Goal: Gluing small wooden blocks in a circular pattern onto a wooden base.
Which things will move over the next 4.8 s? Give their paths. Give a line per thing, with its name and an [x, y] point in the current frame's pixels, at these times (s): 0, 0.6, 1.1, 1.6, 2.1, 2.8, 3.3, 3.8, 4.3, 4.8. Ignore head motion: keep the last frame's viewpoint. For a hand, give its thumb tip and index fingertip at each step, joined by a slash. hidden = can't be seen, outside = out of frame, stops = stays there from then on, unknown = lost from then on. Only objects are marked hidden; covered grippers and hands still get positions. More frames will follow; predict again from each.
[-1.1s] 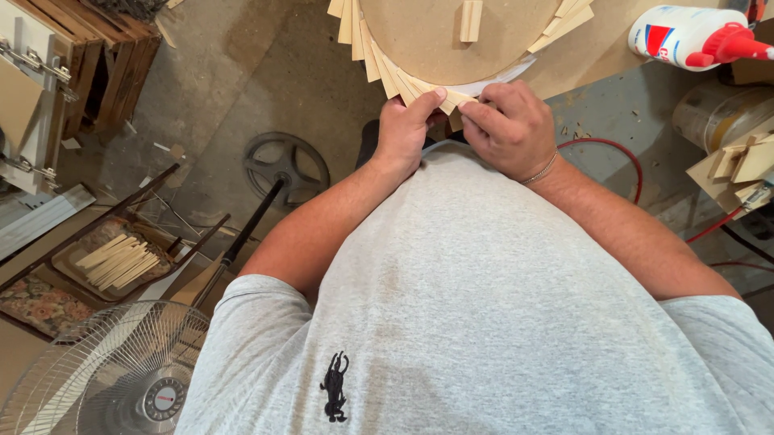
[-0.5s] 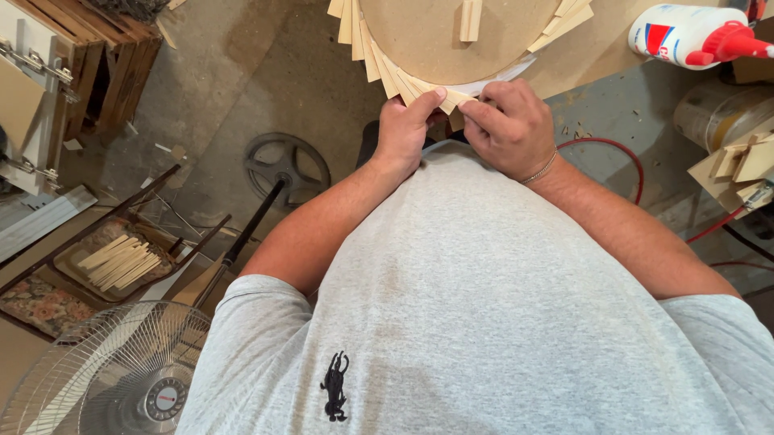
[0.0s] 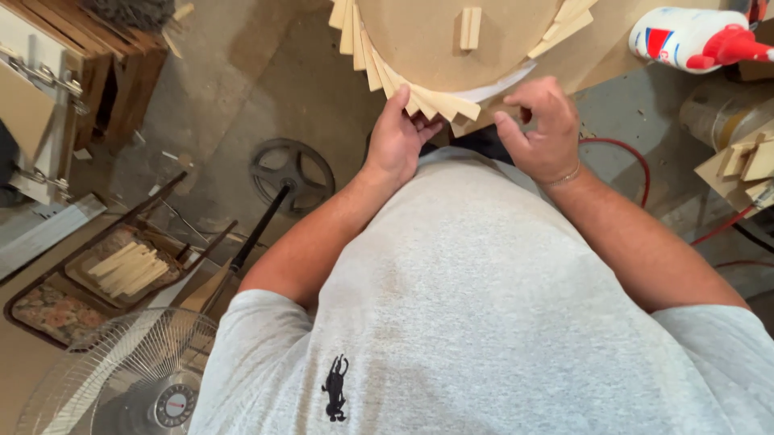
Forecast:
round wooden base with ring of glued blocks: [457, 39] [461, 17] outside outside outside [481, 10] outside stops
small wooden wedge block: hidden hidden hidden hidden hidden hidden outside outside outside [474, 142]
left hand: [406, 85]/[421, 80] [385, 79]/[398, 83] [367, 64]/[383, 69] [255, 12]/[329, 2] outside outside outside outside outside [428, 224]/[431, 199]
right hand: [501, 107]/[508, 99] [473, 120]/[479, 112] [520, 132]/[523, 124] [566, 132]/[570, 107] [556, 91]/[571, 77] [526, 146]/[538, 132] [581, 161]/[581, 169] [575, 169]/[576, 170] [574, 192]/[575, 190] [500, 171]/[481, 146]

